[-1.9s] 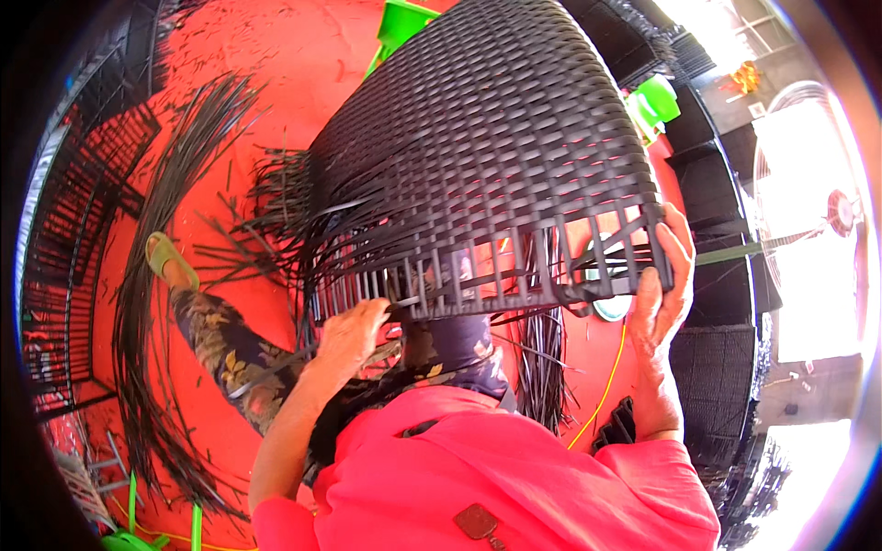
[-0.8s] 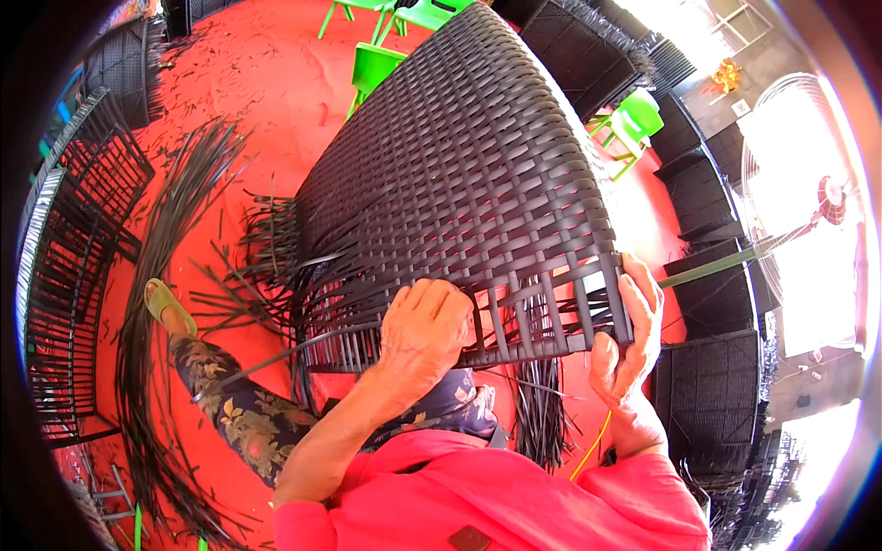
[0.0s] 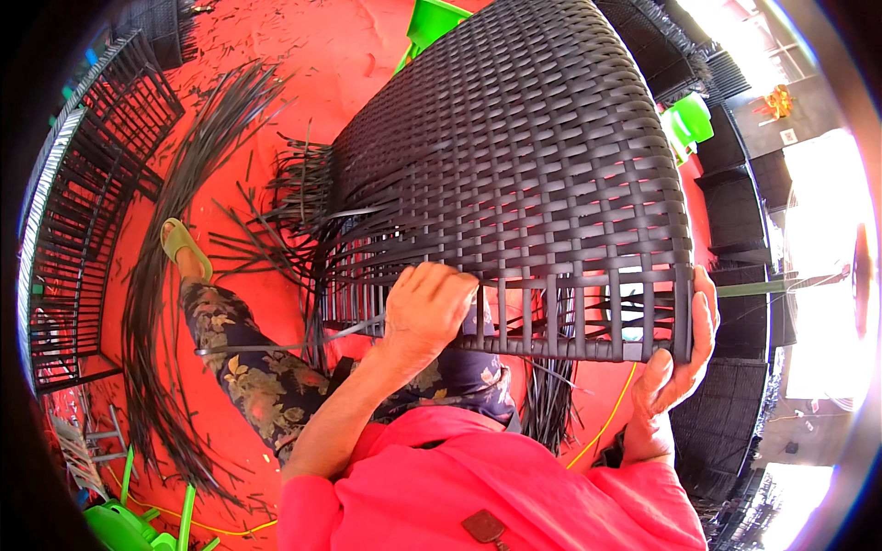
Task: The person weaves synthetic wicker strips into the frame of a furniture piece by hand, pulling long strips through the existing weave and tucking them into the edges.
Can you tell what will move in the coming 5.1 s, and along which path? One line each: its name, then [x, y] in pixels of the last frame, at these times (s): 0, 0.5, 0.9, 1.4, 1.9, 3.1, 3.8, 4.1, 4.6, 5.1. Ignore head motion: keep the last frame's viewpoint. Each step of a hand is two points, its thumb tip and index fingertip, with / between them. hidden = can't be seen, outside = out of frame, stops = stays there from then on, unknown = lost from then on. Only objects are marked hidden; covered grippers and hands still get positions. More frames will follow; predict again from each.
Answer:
dark woven wicker furniture piece: [513, 193] [504, 192] [485, 190] [507, 183] [530, 149] [380, 122] [369, 141] [377, 145] [380, 130] [355, 124]
long dark wicker strip: [383, 318] [350, 305] [323, 316] [324, 280] [317, 308] [532, 321] [502, 252] [499, 265] [435, 265] [406, 287]
left hand: [463, 291]/[465, 286] [411, 313]/[413, 286] [375, 303]/[381, 284] [359, 262]/[360, 239] [500, 288]/[488, 224] [285, 309]/[244, 273] [274, 318]/[257, 309] [261, 355]/[231, 307] [259, 347]/[200, 298] [250, 353]/[189, 310]
right hand: [663, 354]/[701, 287] [664, 359]/[706, 289] [661, 370]/[708, 292] [633, 378]/[680, 295] [605, 355]/[671, 294] [617, 326]/[606, 309] [496, 275]/[478, 250] [524, 320]/[500, 303] [550, 307]/[519, 300] [528, 307]/[504, 219]

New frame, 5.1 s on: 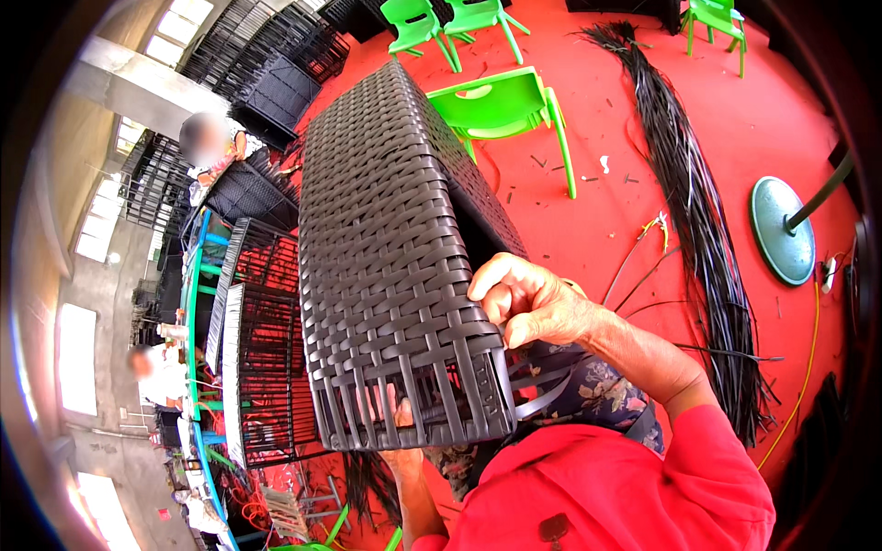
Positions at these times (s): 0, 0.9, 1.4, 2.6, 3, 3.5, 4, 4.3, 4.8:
dark woven wicker furniture piece: [393, 262] [386, 261] [386, 259] [381, 243] [379, 242] [389, 245] stops
long dark wicker strip: [499, 335] [474, 351] [465, 345] [482, 326] [477, 329] [519, 337] [519, 279] [482, 286] [475, 304]
left hand: [405, 405]/[362, 387] [398, 407]/[358, 388] [399, 403]/[365, 386] [465, 390]/[435, 307] [470, 367]/[436, 272] [441, 338]/[436, 281] [475, 349]/[485, 310] [459, 338]/[460, 362] [437, 318]/[452, 356]
right hand: [497, 340]/[462, 289] [508, 313]/[434, 346] [474, 319]/[480, 363] [471, 310]/[433, 332] [473, 308]/[455, 349] [537, 345]/[541, 332] [532, 326]/[529, 300] [505, 333]/[498, 307] [497, 291]/[483, 329]

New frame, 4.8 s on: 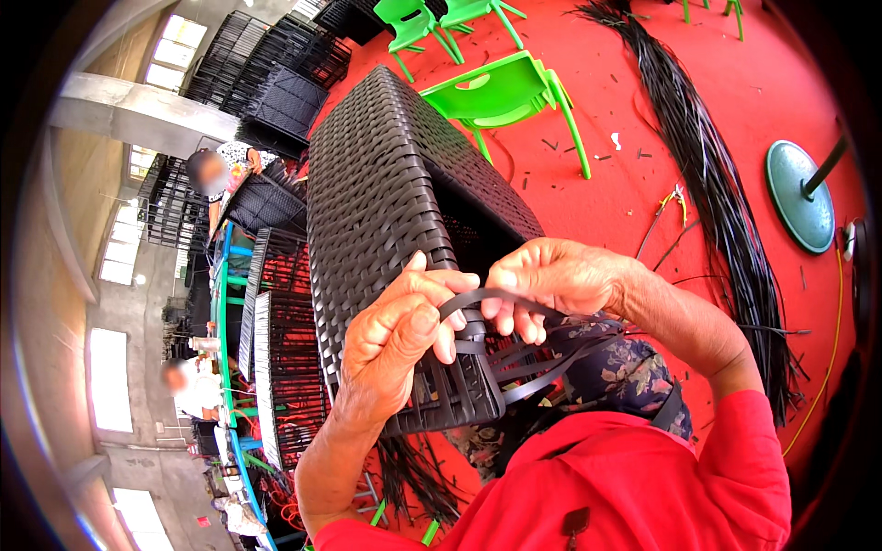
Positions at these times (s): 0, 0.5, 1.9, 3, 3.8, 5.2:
dark woven wicker furniture piece: [389, 241] [393, 232] [386, 243] [392, 240] [408, 240] [408, 240]
long dark wicker strip: [489, 293] [509, 315] [485, 261] [582, 181] [525, 147] [384, 250]
left hand: [430, 309]/[454, 345] [476, 334]/[481, 325] [435, 297]/[446, 313] [418, 336]/[422, 329] [322, 270]/[321, 269] [236, 309]/[265, 282]
right hand: [498, 279]/[488, 317] [490, 315]/[481, 335] [520, 230]/[512, 296] [814, 100]/[826, 122] [838, 169]/[836, 160] [621, 149]/[586, 107]

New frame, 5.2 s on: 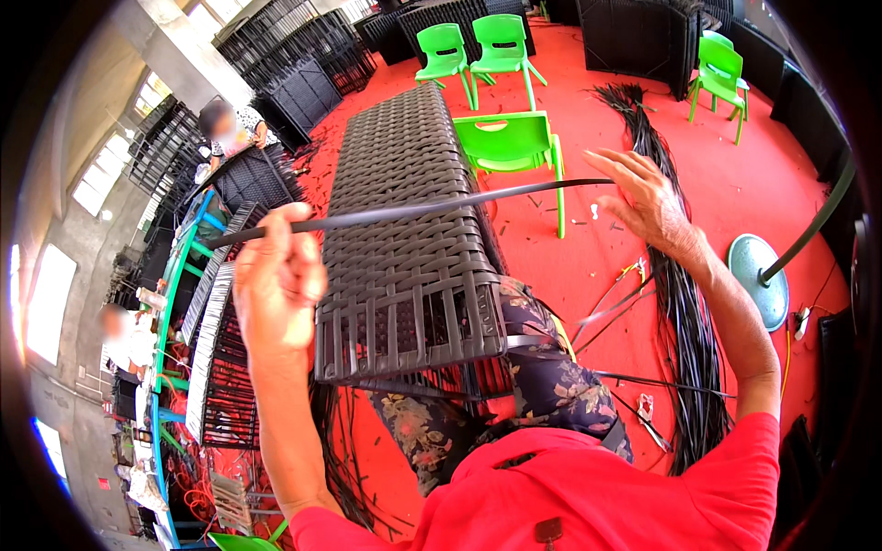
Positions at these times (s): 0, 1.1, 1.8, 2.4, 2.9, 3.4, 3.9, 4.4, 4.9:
dark woven wicker furniture piece: [407, 234] [407, 234] [402, 235] [401, 233] [399, 234] [383, 241] [396, 238] [393, 241] [377, 246]
long dark wicker strip: [420, 209] [470, 230] [482, 273] [471, 291] [427, 303] [379, 322] [406, 320] [409, 321] [425, 313]
left hand: [268, 216]/[300, 207] [349, 247]/[380, 232] [428, 329]/[422, 313] [436, 324]/[436, 307] [403, 303]/[399, 304] [342, 327]/[348, 321] [385, 332]/[393, 316] [393, 333]/[398, 313] [401, 329]/[398, 320]
right hand: [604, 192]/[587, 154] [503, 228]/[484, 230] [505, 280]/[529, 280] [491, 282]/[522, 275] [490, 274]/[494, 258] [386, 313]/[414, 313] [425, 317]/[463, 306] [415, 317]/[452, 301] [447, 310]/[436, 284]

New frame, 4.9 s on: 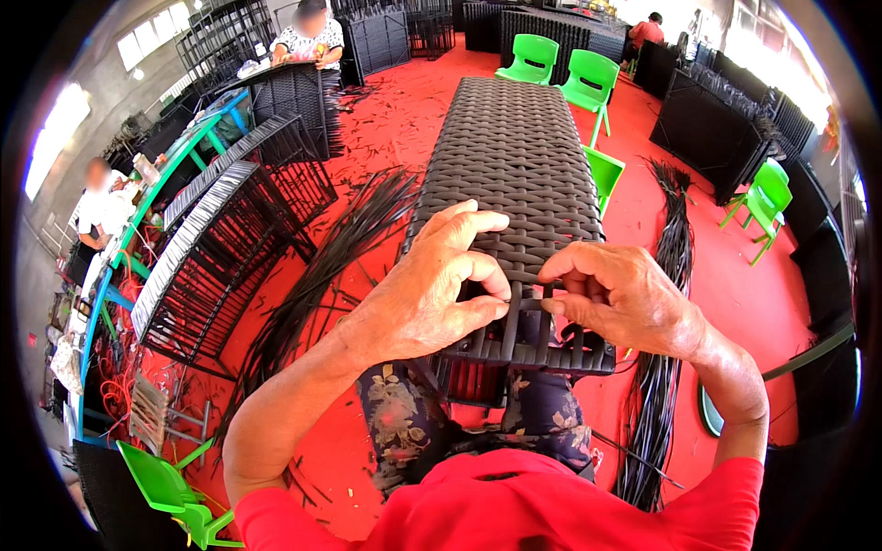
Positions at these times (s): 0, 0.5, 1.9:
dark woven wicker furniture piece: [510, 214] [505, 207] [490, 212]
long dark wicker strip: [529, 303] [430, 279] [471, 286]
left hand: [490, 309]/[494, 299] [391, 259]/[398, 258] [435, 299]/[427, 290]
right hand: [555, 309]/[555, 280] [459, 279]/[461, 305] [501, 292]/[496, 267]

